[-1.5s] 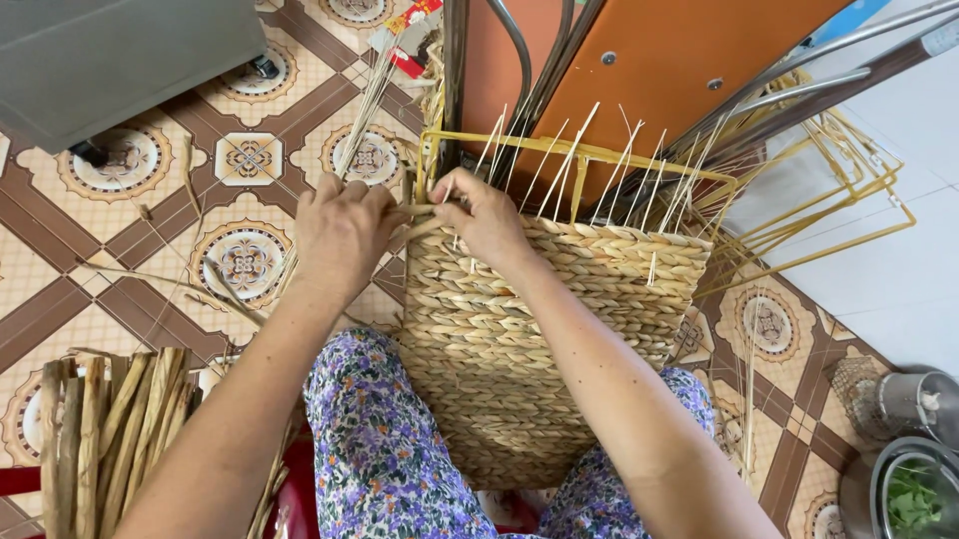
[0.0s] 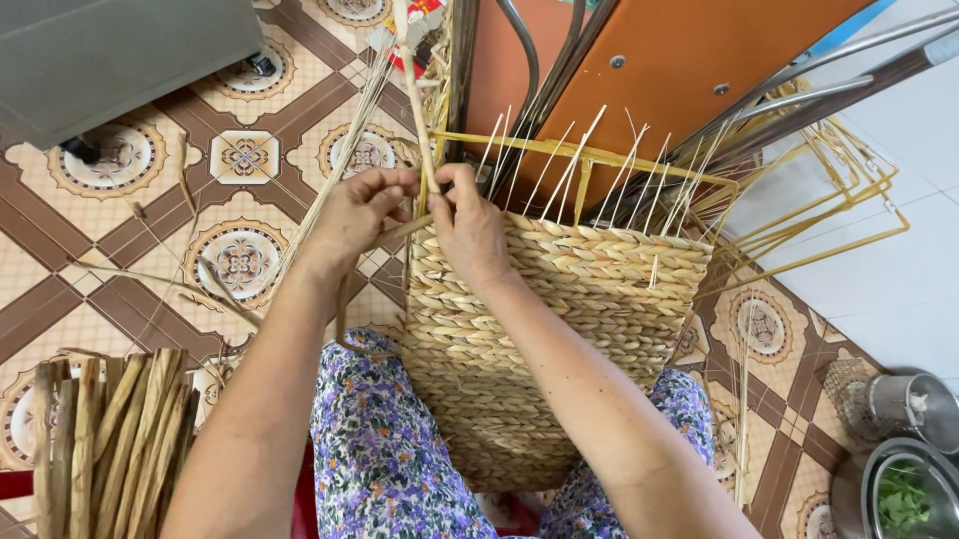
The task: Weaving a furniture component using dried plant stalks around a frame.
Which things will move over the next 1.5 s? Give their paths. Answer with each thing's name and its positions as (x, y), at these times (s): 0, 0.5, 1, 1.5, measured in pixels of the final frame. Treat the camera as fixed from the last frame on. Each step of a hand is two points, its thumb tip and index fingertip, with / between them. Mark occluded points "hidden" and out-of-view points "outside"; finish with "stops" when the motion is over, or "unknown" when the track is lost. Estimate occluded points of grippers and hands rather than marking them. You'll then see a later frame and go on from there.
pale dried weaving stalk: (417, 108) (436, 132) (430, 139) (465, 167)
brown dried weaving stalk: (357, 262) (367, 275) (373, 288) (381, 293)
left hand: (396, 191)/(413, 184) (409, 187)/(426, 177) (416, 181)/(422, 181) (427, 225)/(420, 197)
right hand: (433, 194)/(440, 184) (430, 203)/(428, 190) (424, 209)/(427, 209) (426, 210)/(421, 211)

